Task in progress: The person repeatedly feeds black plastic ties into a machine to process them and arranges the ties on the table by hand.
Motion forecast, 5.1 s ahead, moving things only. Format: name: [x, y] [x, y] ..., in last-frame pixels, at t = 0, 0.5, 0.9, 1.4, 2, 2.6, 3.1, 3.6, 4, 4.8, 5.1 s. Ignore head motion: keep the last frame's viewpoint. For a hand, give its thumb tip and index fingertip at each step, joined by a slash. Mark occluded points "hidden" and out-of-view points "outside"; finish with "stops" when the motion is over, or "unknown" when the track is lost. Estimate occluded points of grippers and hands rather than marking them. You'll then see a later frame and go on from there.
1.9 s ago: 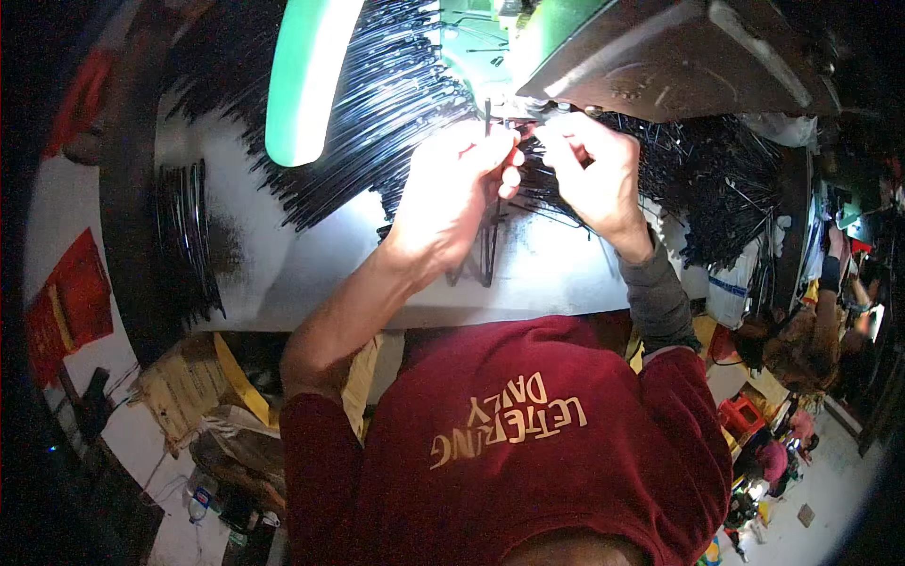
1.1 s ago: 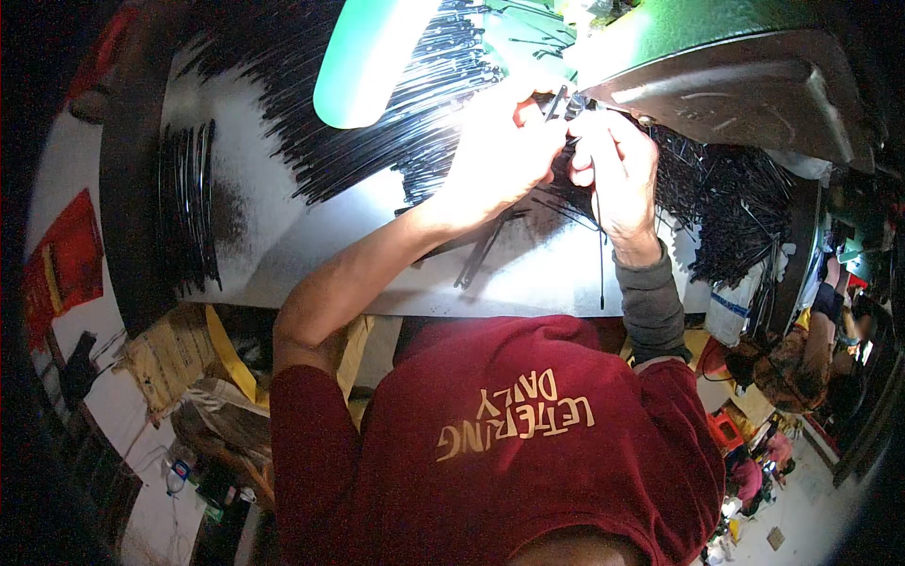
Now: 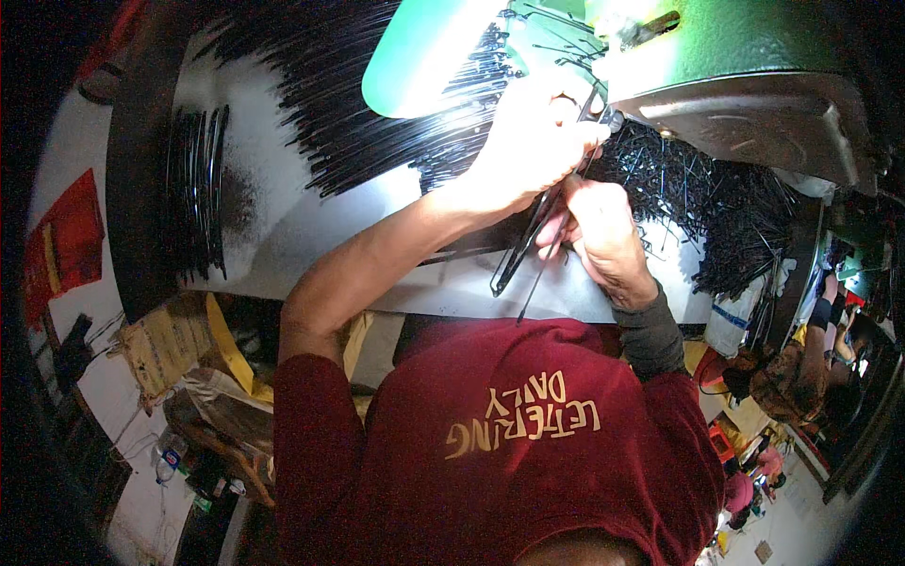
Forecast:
folded black rib assembly: [547, 202] [549, 194] [548, 199] [265, 207] [218, 197] stops
short black strut: hidden hidden hidden [461, 258] [471, 260] [536, 124] [546, 116] [572, 111] [573, 110] [542, 225] [529, 267]
thin hooked black wire: hidden hidden hidden [557, 241] [585, 210] [572, 173] [576, 144] [607, 126] [606, 124] hidden hidden
left hand: [601, 138]/[590, 126] [607, 116]/[594, 110] [607, 122]/[598, 123] [270, 143]/[257, 121] [464, 268]/[466, 262] [502, 148]/[532, 129] [523, 145]/[558, 118] [558, 145]/[586, 111] [560, 144]/[579, 123] [454, 128]/[451, 102] [431, 121]/[441, 92]
right hand: [567, 185]/[543, 208] [579, 167]/[555, 198] [586, 165]/[559, 185] [565, 253]/[571, 241] [595, 215]/[595, 208] [577, 193]/[570, 182] [578, 163]/[573, 148] [604, 143]/[597, 135] [600, 139]/[592, 132] [482, 236]/[469, 220] [517, 268]/[515, 262]

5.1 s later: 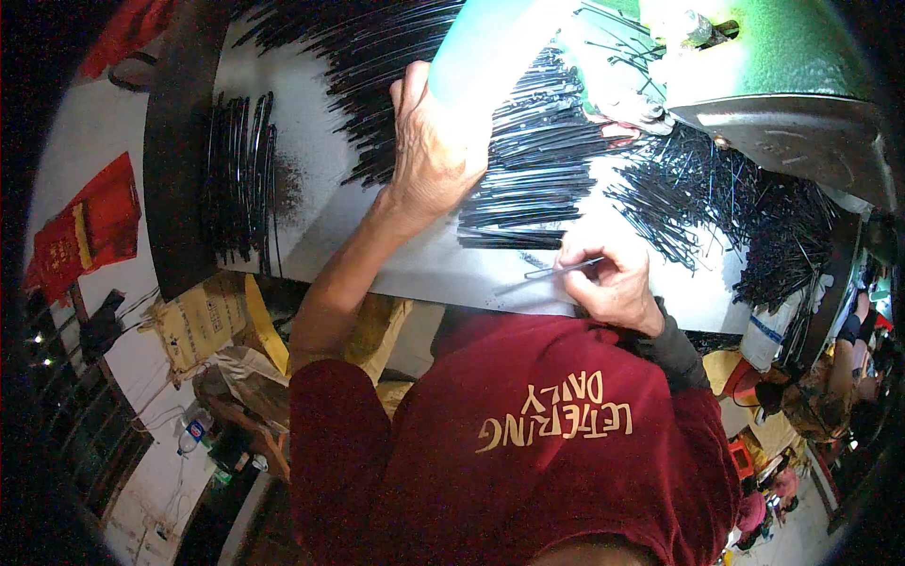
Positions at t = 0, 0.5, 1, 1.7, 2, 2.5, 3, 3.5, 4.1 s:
short black strut: [577, 266] [569, 273] [600, 238] [642, 186] [647, 185] [658, 173] stops
folded black rib assembly: hidden hidden hidden [593, 114] [604, 110] [623, 104] hidden hidden hidden
left hand: [485, 114]/[495, 86] [489, 118]/[485, 103] [467, 90]/[474, 78] [591, 134]/[612, 108] [584, 136]/[616, 111] [611, 129]/[633, 108] stops
right hand: [565, 266]/[564, 260] [576, 287]/[567, 276] [586, 234]/[587, 225] [626, 174]/[624, 163] [632, 171]/[626, 161] [643, 161]/[636, 151] stops

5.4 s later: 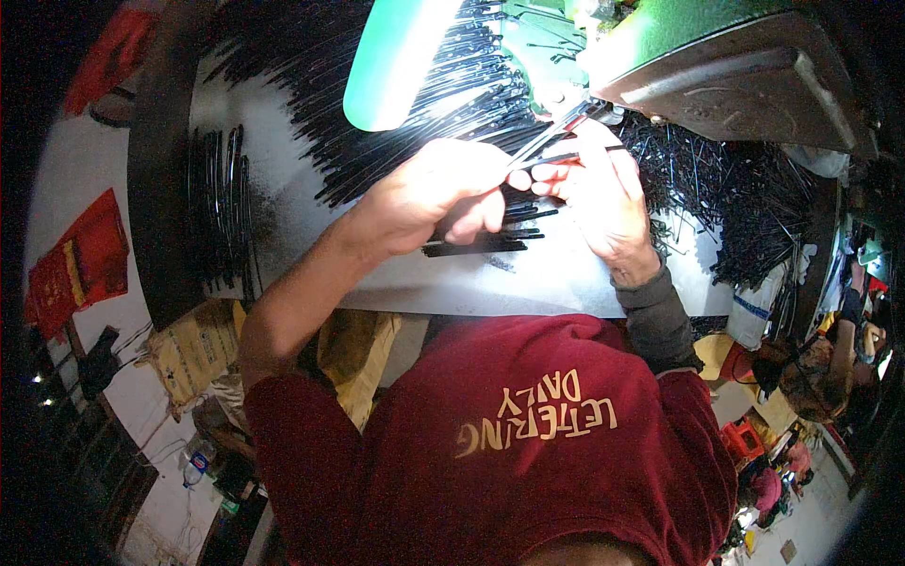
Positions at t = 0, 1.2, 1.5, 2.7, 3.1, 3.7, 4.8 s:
folded black rib assembly: [526, 150] [589, 96] [592, 93] [590, 89] [587, 91] [606, 111] [612, 223]
left hand: [501, 170]/[514, 189] [531, 79]/[544, 80] [532, 79]/[543, 75] [543, 81]/[557, 72] [535, 93]/[546, 85] [526, 87]/[546, 95] [553, 185]/[564, 186]
right hand: [578, 164]/[566, 130] [637, 120]/[625, 117] [643, 122]/[629, 118] [665, 122]/[643, 114] [656, 118]/[635, 109] [666, 193]/[646, 193] [720, 207]/[726, 206]

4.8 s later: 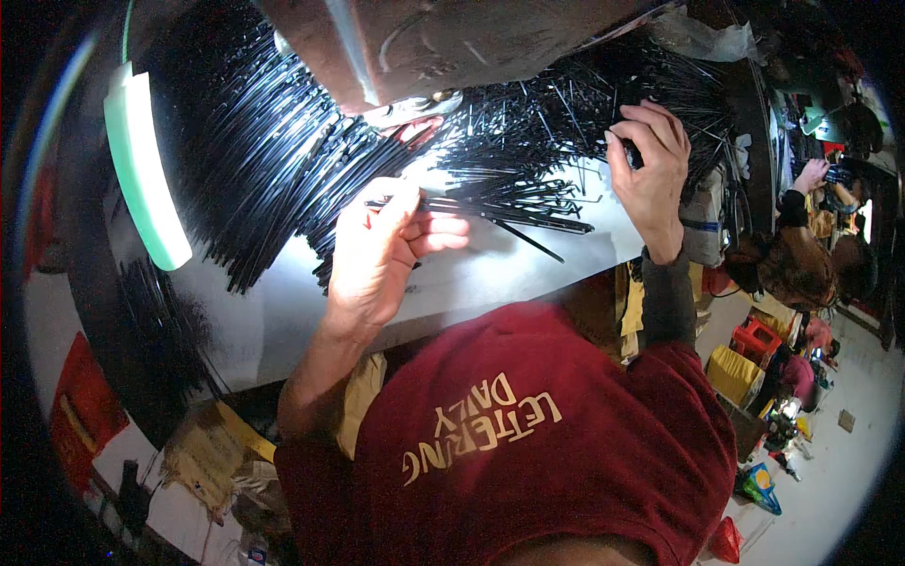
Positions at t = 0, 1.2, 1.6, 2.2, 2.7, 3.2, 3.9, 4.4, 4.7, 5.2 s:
folded black rib assembly: [481, 211] [448, 269] [466, 268] [483, 273] [428, 286] [373, 254] [362, 245] [353, 243] stops
long thin black rod: hidden hidden hidden hidden [449, 199] [494, 231] [493, 215] [496, 211] [493, 206] [505, 190]
left hand: [402, 201]/[418, 195] [385, 252]/[401, 254] [383, 249]/[399, 254] [398, 249]/[414, 253] [358, 239]/[370, 241] [398, 172]/[413, 168] [411, 149]/[401, 119] [415, 131]/[413, 105] [425, 125]/[410, 103] [422, 123]/[424, 114]
right hand: [614, 138]/[619, 133] [525, 191]/[519, 185] [506, 234]/[509, 219] [624, 144]/[622, 131] [442, 219]/[426, 196] [438, 153]/[426, 152] [440, 125]/[429, 129] [449, 112]/[432, 120] [454, 108]/[436, 117] [453, 104]/[443, 133]

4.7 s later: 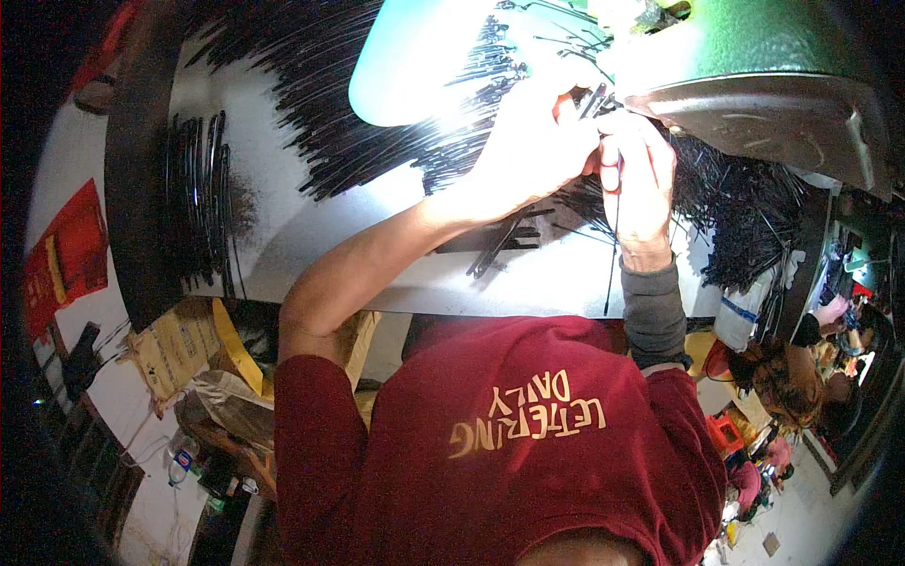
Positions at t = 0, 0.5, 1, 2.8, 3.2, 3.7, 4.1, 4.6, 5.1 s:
folded black rib assembly: [527, 202] [527, 201] [543, 199] [222, 219] [236, 195] stops
long thin black rod: [617, 226] [631, 217] [542, 240] hidden hidden hidden hidden hidden hidden
left hand: [609, 131]/[591, 102] [603, 128]/[598, 118] [597, 133]/[586, 124] [223, 159]/[209, 144] [331, 164]/[329, 149] [451, 222]/[459, 211] [472, 239]/[479, 226] [483, 260]/[488, 250] [489, 253]/[486, 244]
right hand: [621, 126]/[601, 125] [620, 123]/[599, 142] [546, 198]/[535, 232] [677, 207]/[690, 203] [689, 233]/[705, 216] [598, 249]/[610, 246] [650, 169]/[660, 173] [617, 189]/[623, 184] [613, 244]/[611, 235]

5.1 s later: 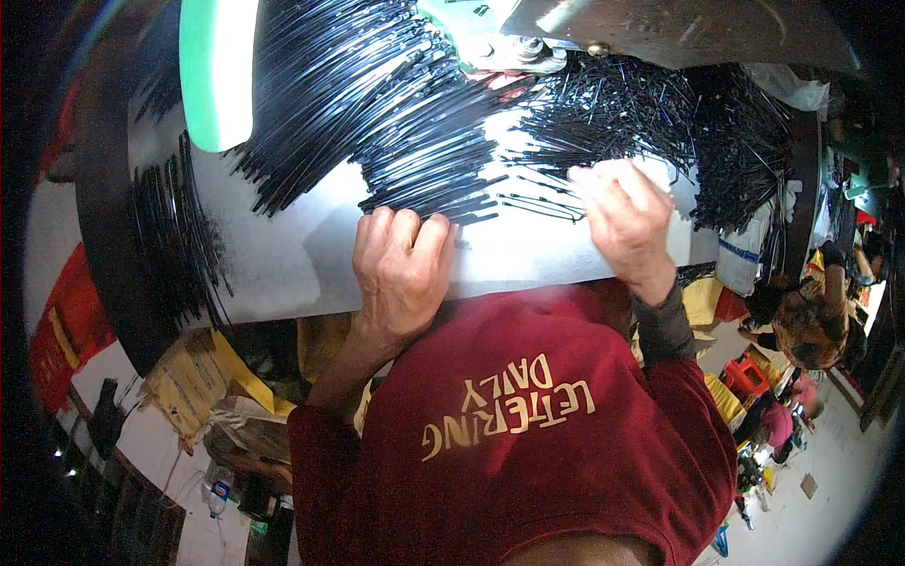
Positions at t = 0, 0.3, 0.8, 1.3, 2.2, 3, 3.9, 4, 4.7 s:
short black strut: [455, 222] [455, 222] [455, 222] [455, 222] [450, 238] [444, 73] [504, 54] [506, 52] hidden
thin hooked black wire: [537, 211] [537, 211] [537, 211] [537, 211] [551, 231] [493, 106] [545, 59] [545, 55] hidden
left hand: [448, 233]/[440, 224] [448, 232]/[440, 224] [446, 229]/[438, 222] [447, 230]/[440, 224] [452, 245]/[444, 234] [425, 110]/[439, 73] [492, 106]/[503, 61] [493, 101]/[505, 57] [510, 149]/[514, 87]
right hand: [581, 200]/[575, 189] [601, 180]/[590, 166] [590, 180]/[585, 164] [597, 163]/[600, 146] [577, 221]/[581, 219] [495, 141]/[489, 126] [556, 79]/[547, 76] [557, 77]/[547, 73] [544, 77]/[529, 77]

